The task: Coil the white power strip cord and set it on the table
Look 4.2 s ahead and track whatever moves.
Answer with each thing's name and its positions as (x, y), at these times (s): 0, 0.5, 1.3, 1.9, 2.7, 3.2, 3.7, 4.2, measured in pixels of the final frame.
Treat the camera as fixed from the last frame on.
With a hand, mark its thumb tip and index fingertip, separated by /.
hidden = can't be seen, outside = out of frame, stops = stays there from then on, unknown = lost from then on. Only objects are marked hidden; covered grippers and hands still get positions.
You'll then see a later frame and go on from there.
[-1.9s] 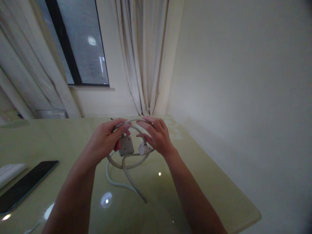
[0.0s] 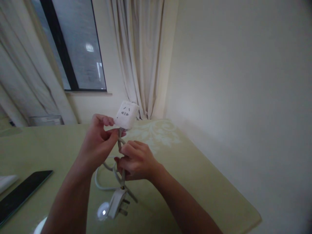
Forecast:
white power strip with cord: (121, 155) (126, 152) (138, 146) (135, 164) (132, 184) (132, 191) (135, 189) (136, 192)
left hand: (123, 133)/(108, 126) (128, 129)/(130, 132) (83, 117)/(81, 126) (121, 136)/(120, 142) (123, 163)/(124, 157) (127, 165)/(128, 160) (131, 167)/(133, 163) (125, 167)/(130, 163)
right hand: (115, 163)/(125, 165) (128, 149)/(135, 157) (190, 137)/(190, 149) unknown

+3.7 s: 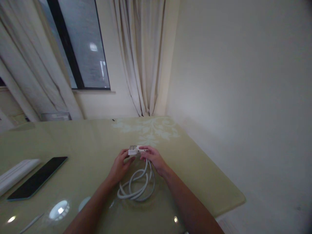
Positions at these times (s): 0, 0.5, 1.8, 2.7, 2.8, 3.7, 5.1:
white power strip with cord: (137, 174) (138, 176) (139, 170) (144, 174) (144, 173) (142, 158) (131, 160)
left hand: (133, 156)/(135, 153) (128, 156)/(132, 153) (127, 155)/(132, 151) (133, 162)/(137, 162) (132, 162)/(137, 160) (110, 144)/(115, 146) (155, 185)/(160, 169)
right hand: (142, 153)/(139, 149) (142, 153)/(141, 151) (147, 144)/(147, 146) (152, 142)/(148, 145) (153, 141)/(149, 145) (172, 135)/(166, 138) (151, 143)/(150, 148)

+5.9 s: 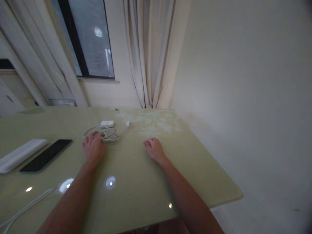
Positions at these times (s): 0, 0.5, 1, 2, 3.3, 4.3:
left hand: (101, 141)/(105, 135) (111, 137)/(108, 141) (128, 145)/(124, 152) (131, 145)/(127, 151) (132, 147)/(129, 154) (136, 148)/(135, 156)
right hand: (145, 142)/(144, 144) (140, 146)/(141, 140) (140, 145)/(142, 141) (139, 144)/(143, 140) (136, 154)/(136, 149) (139, 150)/(137, 157)

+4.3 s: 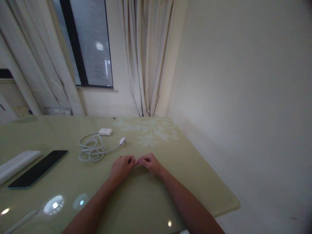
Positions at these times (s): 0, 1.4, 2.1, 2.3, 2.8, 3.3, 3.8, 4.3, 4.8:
white power strip with cord: (97, 145) (134, 148) (139, 158) (139, 159) (137, 160) (137, 161) (136, 161) (143, 152) (147, 151)
left hand: (133, 158)/(132, 167) (132, 150)/(133, 151) (124, 152)/(120, 148) (121, 154)/(122, 146) (117, 150)/(116, 140) (119, 148)/(118, 143) (116, 147)/(116, 144) (119, 146)/(120, 144) (127, 146)/(130, 146)
right hand: (136, 161)/(135, 167) (145, 145)/(144, 148) (155, 143)/(150, 147) (156, 141)/(153, 147) (139, 158)/(150, 151) unknown

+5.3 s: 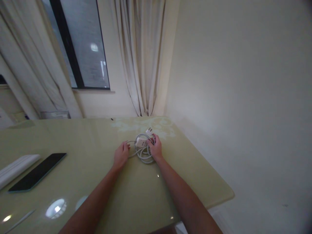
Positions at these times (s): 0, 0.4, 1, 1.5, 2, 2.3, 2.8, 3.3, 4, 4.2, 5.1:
white power strip with cord: (143, 146) (142, 148) (141, 154) (139, 153) (140, 153) (138, 156) (138, 153) (143, 145) (148, 145) (149, 146) (141, 138)
left hand: (127, 142)/(130, 143) (130, 142)/(132, 141) (130, 142)/(133, 147) (128, 142)/(132, 146) (128, 147)/(132, 146) (134, 148)/(134, 149) (126, 142)/(127, 145) (109, 138)/(112, 138) (128, 146)/(124, 146) (131, 149)/(127, 148) (140, 151)/(137, 151)
right hand: (148, 141)/(151, 135) (145, 143)/(148, 137) (143, 145)/(145, 142) (143, 145)/(145, 143) (143, 144)/(145, 143) (139, 147)/(140, 145) (140, 147)/(141, 145) (157, 138)/(156, 140) (165, 134)/(161, 140) (158, 137)/(159, 142) (148, 139)/(145, 141)

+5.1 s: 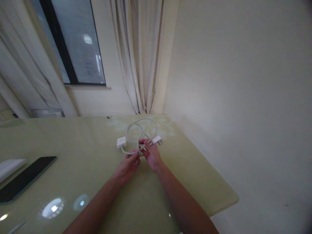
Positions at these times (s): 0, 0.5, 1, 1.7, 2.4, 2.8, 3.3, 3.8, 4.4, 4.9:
white power strip with cord: (139, 138) (142, 135) (137, 138) (138, 144) (137, 143) (139, 144) (138, 143) (138, 144) (125, 136) (127, 136)
left hand: (138, 151)/(135, 151) (137, 150)/(130, 159) (139, 155)/(137, 155) (139, 157)/(137, 153) (135, 150)/(135, 147) (137, 154)/(136, 148) (133, 150)/(133, 147) (133, 150)/(135, 150) (108, 139)/(113, 139) (103, 144)/(105, 142)
right hand: (147, 140)/(143, 142) (149, 138)/(147, 139) (138, 147)/(141, 143) (136, 150)/(139, 145) (140, 147)/(140, 141) (134, 156)/(136, 146) (134, 151)/(137, 143) (139, 148)/(140, 142) (139, 145)/(142, 145) (156, 137)/(158, 137)

